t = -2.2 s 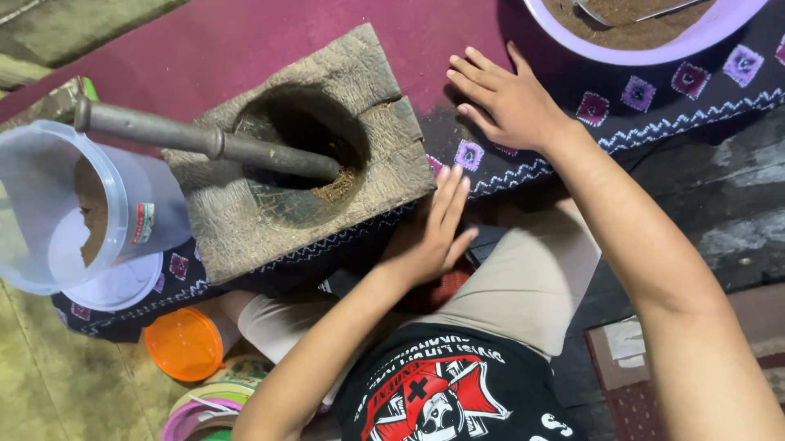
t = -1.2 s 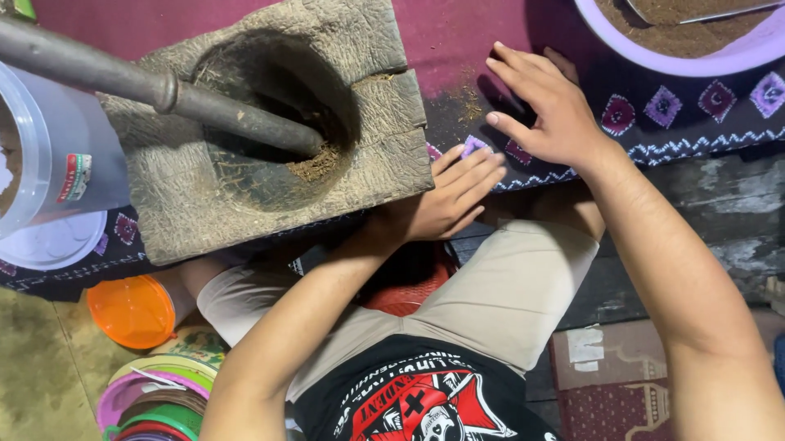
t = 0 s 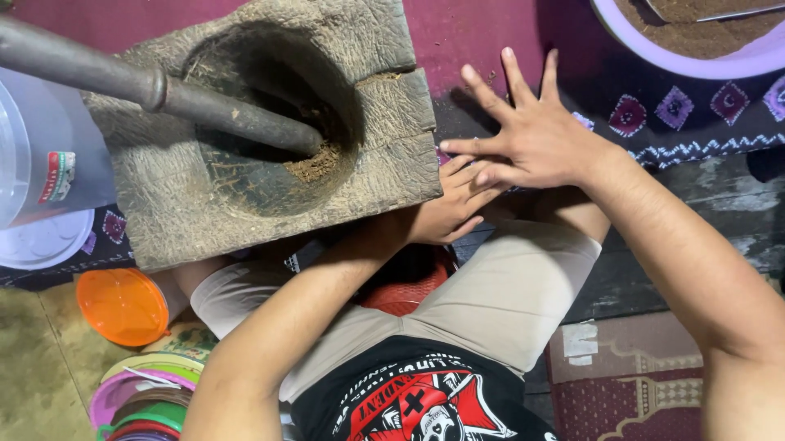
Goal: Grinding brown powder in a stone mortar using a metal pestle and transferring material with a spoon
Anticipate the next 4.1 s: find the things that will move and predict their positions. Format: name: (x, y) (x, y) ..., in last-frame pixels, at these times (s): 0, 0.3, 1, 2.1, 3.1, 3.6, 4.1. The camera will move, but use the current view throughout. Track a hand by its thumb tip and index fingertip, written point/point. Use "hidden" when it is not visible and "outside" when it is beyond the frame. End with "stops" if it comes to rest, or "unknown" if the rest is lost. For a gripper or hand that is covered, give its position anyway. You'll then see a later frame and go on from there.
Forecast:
left hand: (477, 219)/(505, 181) (476, 218)/(507, 180) (474, 221)/(513, 178) (470, 225)/(514, 178) (472, 225)/(517, 177) (476, 214)/(516, 171) (478, 200)/(521, 159)
right hand: (475, 171)/(453, 134) (451, 148)/(434, 104) (442, 96)/(434, 41) (483, 109)/(488, 61) (500, 78)/(502, 73) (412, 54)/(402, 41) (324, 84)/(321, 67)

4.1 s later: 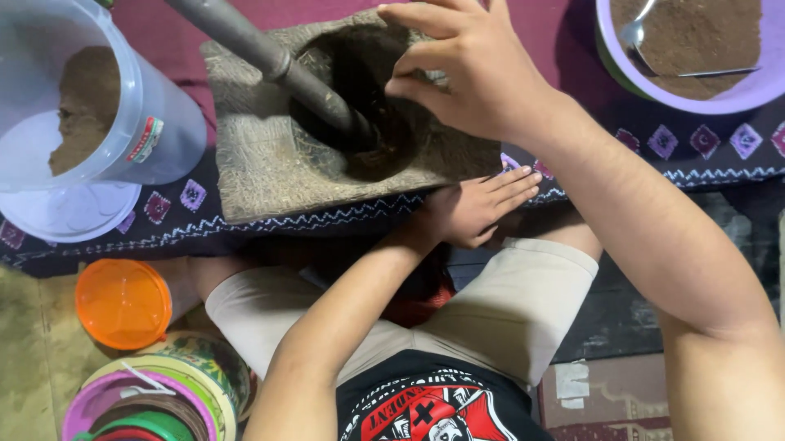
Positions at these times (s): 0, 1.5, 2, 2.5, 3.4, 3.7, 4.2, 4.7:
left hand: (492, 221)/(534, 185) (414, 261)/(439, 233) (414, 258)/(439, 228) (415, 256)/(440, 227) (433, 275)/(448, 250) (308, 275)/(315, 255) (239, 228)/(221, 197) (218, 225)/(199, 193)
right hand: (400, 90)/(403, 75) (527, 105)/(531, 100) (511, 92)/(520, 74) (530, 86)/(532, 85) (414, 104)/(413, 86) (528, 53)/(532, 54) (548, 98)/(549, 94) (544, 95)/(546, 89)

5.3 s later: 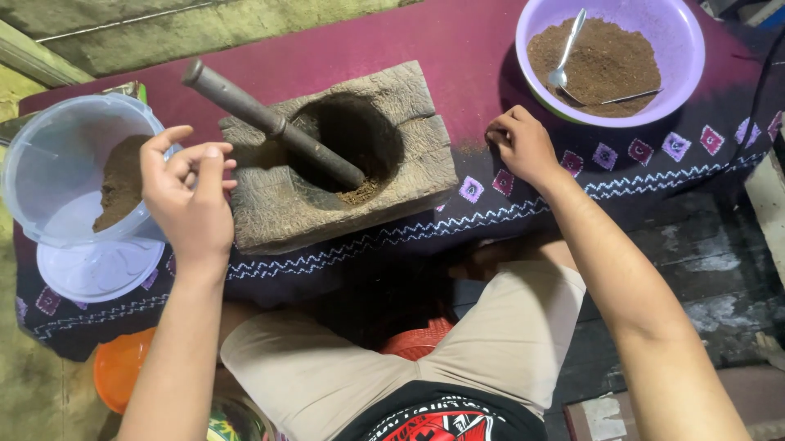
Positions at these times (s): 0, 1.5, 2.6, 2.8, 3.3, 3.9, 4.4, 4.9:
dark metal pestle: (278, 127) (278, 127) (278, 127) (287, 152) (287, 156) (302, 184) (325, 190) (324, 212)
left hand: (213, 153)/(187, 129) (251, 152)/(222, 136) (250, 141)/(257, 133) (244, 133)/(256, 123) (280, 127)/(283, 138) (328, 165)/(292, 158) (330, 164)/(294, 162) (334, 174)/(299, 164)
right hand: (496, 138)/(491, 135) (496, 150)/(497, 146) (302, 111)/(291, 66) (250, 98)/(246, 57) (240, 119)/(239, 79) (363, 182)/(362, 220) (355, 181)/(349, 214) (343, 206)/(342, 233)

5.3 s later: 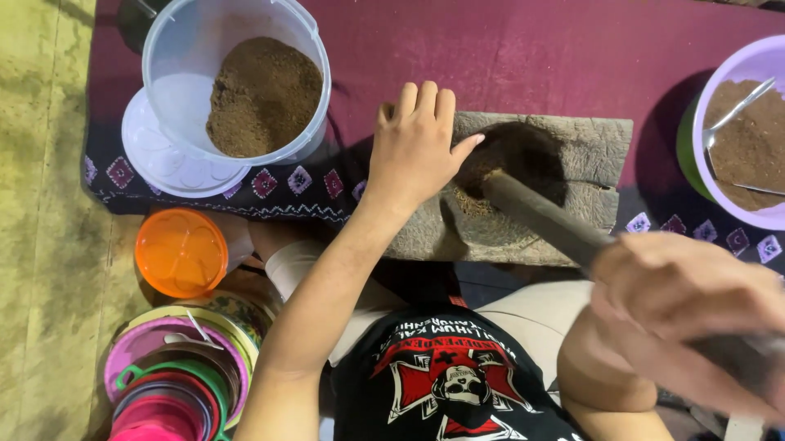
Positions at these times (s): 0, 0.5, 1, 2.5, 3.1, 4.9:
dark metal pestle: (607, 257) (617, 253) (566, 214) (613, 256) (623, 269) (607, 277)
left hand: (479, 131)/(443, 107) (478, 130)/(442, 104) (480, 128)/(441, 99) (483, 135)/(441, 105) (489, 128)/(446, 98) (496, 136)/(453, 104)
right hand: (762, 378)/(659, 331) outside/(703, 325) (666, 240)/(600, 242) (770, 404)/(703, 328) (748, 369)/(691, 331) (736, 337)/(759, 356)

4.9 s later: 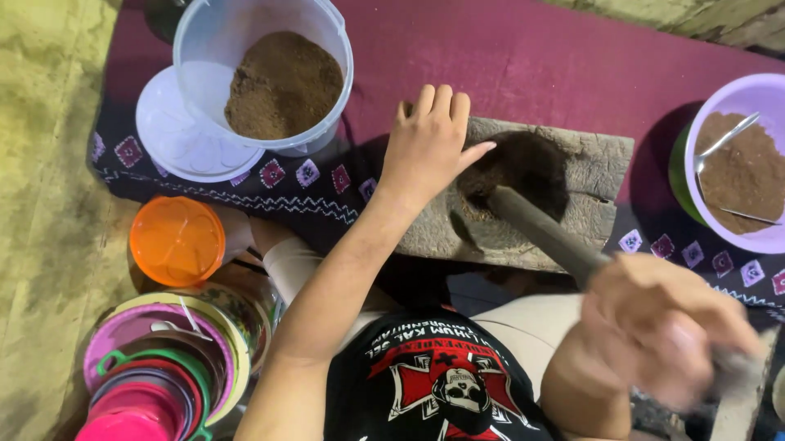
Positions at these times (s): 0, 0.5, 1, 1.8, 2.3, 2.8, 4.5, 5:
dark metal pestle: (591, 267) (543, 211) (535, 203) (537, 191) (544, 177) hidden (538, 209) (628, 284)
right hand: (701, 321)/(720, 338) (593, 201)/(596, 232) (560, 178)/(575, 212) (581, 165)/(597, 191) (581, 128)/(592, 166) unknown

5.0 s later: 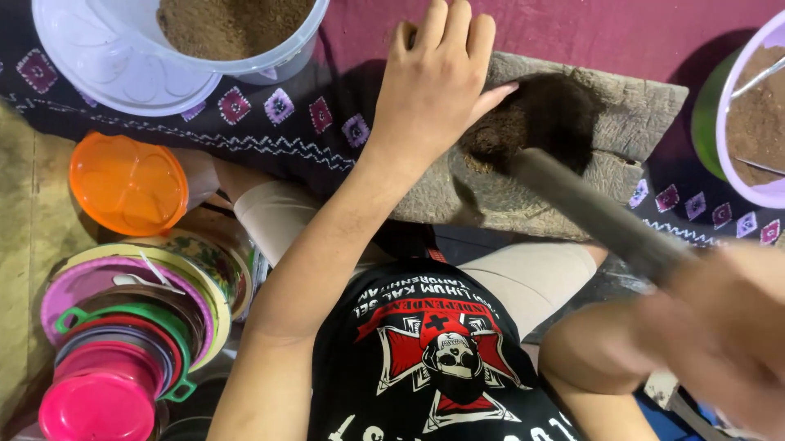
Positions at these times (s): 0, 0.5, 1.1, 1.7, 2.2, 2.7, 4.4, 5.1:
dark metal pestle: (656, 255) (633, 246) (586, 211) (580, 156) (574, 150) (671, 230) (568, 171) (580, 138)
left hand: (512, 73)/(471, 24) (508, 70)/(471, 0) (504, 76)/(465, 25) (510, 75)/(470, 28) (513, 74)/(473, 34) (513, 78)/(473, 25) (511, 69)/(470, 3) (512, 73)/(476, 12)
right hand: (728, 278)/(729, 323) (749, 335)/(767, 349) (620, 226)/(664, 272) (646, 127)/(651, 173) (624, 114)/(633, 158) (704, 264)/(713, 314) (644, 147)/(646, 181) (617, 89)/(635, 133)

